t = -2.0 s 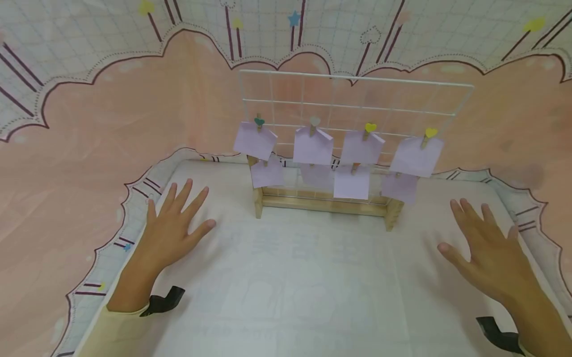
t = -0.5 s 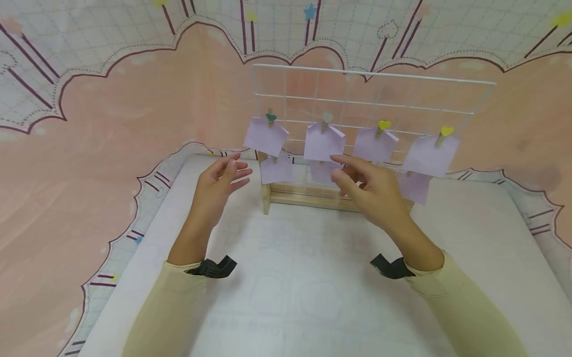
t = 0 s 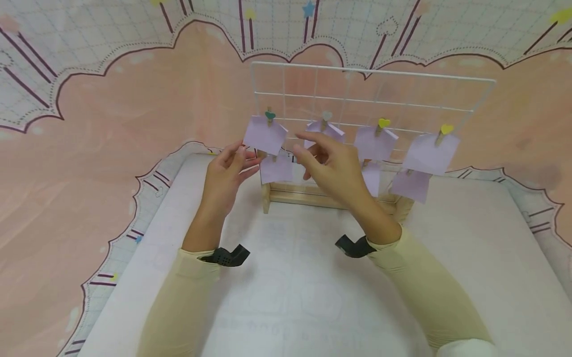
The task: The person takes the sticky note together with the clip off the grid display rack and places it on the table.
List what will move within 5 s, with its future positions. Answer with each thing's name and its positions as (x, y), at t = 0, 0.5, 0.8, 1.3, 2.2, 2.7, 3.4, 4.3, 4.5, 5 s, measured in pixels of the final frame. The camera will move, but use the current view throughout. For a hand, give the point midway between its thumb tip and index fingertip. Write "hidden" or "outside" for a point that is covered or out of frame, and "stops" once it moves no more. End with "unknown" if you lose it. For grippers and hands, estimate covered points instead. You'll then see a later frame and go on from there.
purple sticky note: (265, 136) (265, 136) (261, 135) (260, 134) (262, 134) (260, 134) (260, 139) (252, 148) (247, 152) (239, 169)
green heart wooden clip: (270, 117) (270, 117) (270, 115) (272, 112) hidden hidden hidden hidden (273, 138) (302, 159)
left hand: (240, 145) (246, 140) (246, 138) (247, 139) (248, 141) (247, 141) (245, 143) (233, 153) (229, 157) (220, 175)
right hand: (287, 143) (265, 117) (261, 113) (259, 107) (260, 106) (260, 107) (262, 106) (263, 116) (268, 122) (294, 147)

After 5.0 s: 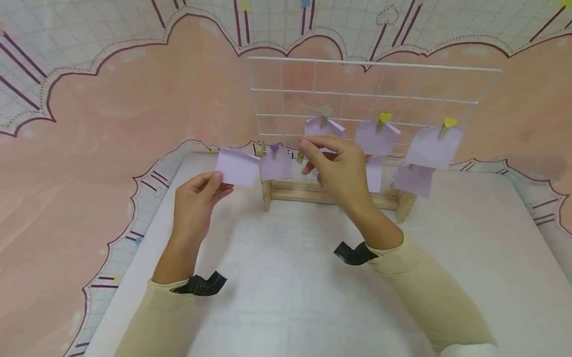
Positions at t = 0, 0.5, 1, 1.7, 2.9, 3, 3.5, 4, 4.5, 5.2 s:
purple sticky note: (238, 168) (240, 182) (252, 191) (255, 211) (252, 222) (252, 222) (251, 223) (244, 221) stops
green heart wooden clip: (301, 156) (337, 178) (381, 200) (415, 227) (412, 245) (412, 246) (413, 247) (414, 247) (414, 247) hidden
left hand: (218, 174) (217, 188) (224, 208) (224, 225) (223, 239) (222, 239) (222, 238) (223, 229) (258, 199) (294, 157)
right hand: (293, 144) (333, 172) (377, 195) (412, 223) (407, 241) (407, 242) (408, 244) (406, 236) (374, 211) (332, 155)

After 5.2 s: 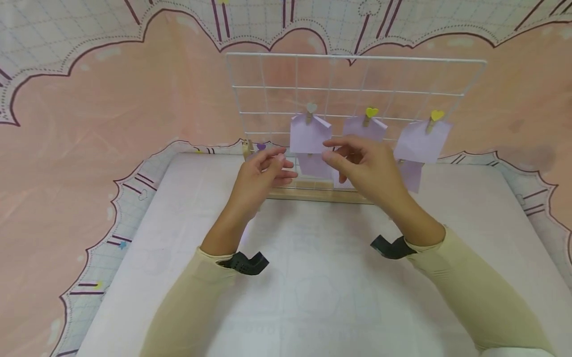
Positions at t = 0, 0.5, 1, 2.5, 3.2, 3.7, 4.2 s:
purple sticky note: (310, 135) (310, 135) (306, 136) (303, 133) (305, 132) (306, 141) (293, 153)
grey heart wooden clip: (310, 111) (310, 111) hidden hidden hidden (314, 110) (323, 127)
left hand: (281, 155) (291, 148) (296, 147) (292, 145) (293, 144) (289, 151) (273, 163)
right hand: (318, 152) (307, 116) (300, 101) (301, 99) (304, 100) (306, 98) (316, 113)

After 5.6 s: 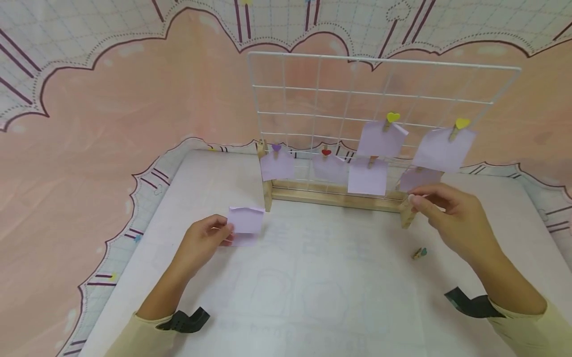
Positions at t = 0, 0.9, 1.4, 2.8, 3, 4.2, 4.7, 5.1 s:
purple sticky note: (246, 220) (244, 236) stops
grey heart wooden clip: (408, 203) (422, 232) (416, 243) (414, 247) stops
left hand: (227, 228) (220, 246) (219, 246) (223, 232) (238, 221) (349, 149) (360, 152) (360, 153)
right hand: (403, 198) (420, 228) (412, 238) (416, 230) (409, 218) (384, 110) stops

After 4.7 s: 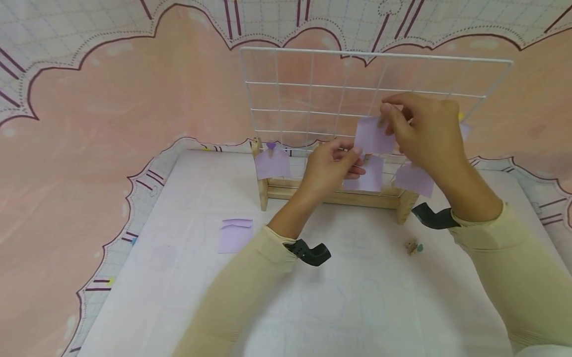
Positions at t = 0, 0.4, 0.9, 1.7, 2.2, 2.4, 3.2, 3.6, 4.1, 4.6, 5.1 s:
purple sticky note: (374, 136) (374, 137) (373, 137) (365, 144) (347, 149) (340, 156) (278, 195) (250, 220) (235, 242) stops
yellow heart wooden clip: (382, 119) (383, 118) (383, 118) (387, 116) (384, 125) (380, 136) (393, 190) (409, 211) (420, 228) (426, 242) (425, 254)
left hand: (354, 149) (355, 150) (353, 148) (342, 155) (325, 162) (317, 168) (259, 203) (231, 226) (214, 247) stops
right hand: (376, 103) (376, 105) (377, 102) (385, 100) (380, 116) (379, 127) (392, 191) (407, 205) (419, 226) (426, 238) (424, 250)

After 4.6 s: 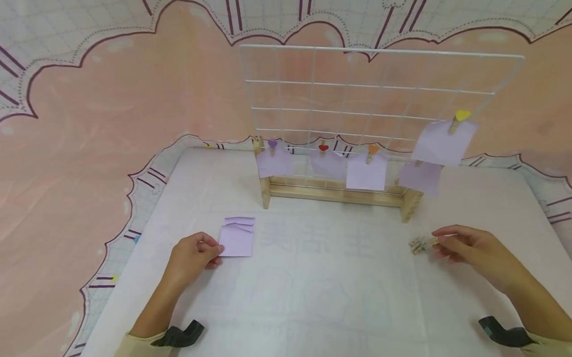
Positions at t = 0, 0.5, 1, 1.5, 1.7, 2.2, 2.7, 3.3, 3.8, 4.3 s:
purple sticky note: (443, 143) (443, 143) (443, 143) (443, 143) (443, 143) (443, 143) (443, 143) (440, 142) (439, 141) (430, 152)
yellow heart wooden clip: (431, 242) (430, 255) (427, 251) stops
left hand: (214, 248) (216, 248) (216, 248) (224, 236) (249, 224) (332, 186) (391, 156) (418, 157) (415, 156) (402, 162)
right hand: (431, 238) (428, 251) (425, 249) (430, 234) (434, 214) (445, 163) (460, 110) (454, 108) (456, 108) (465, 104)

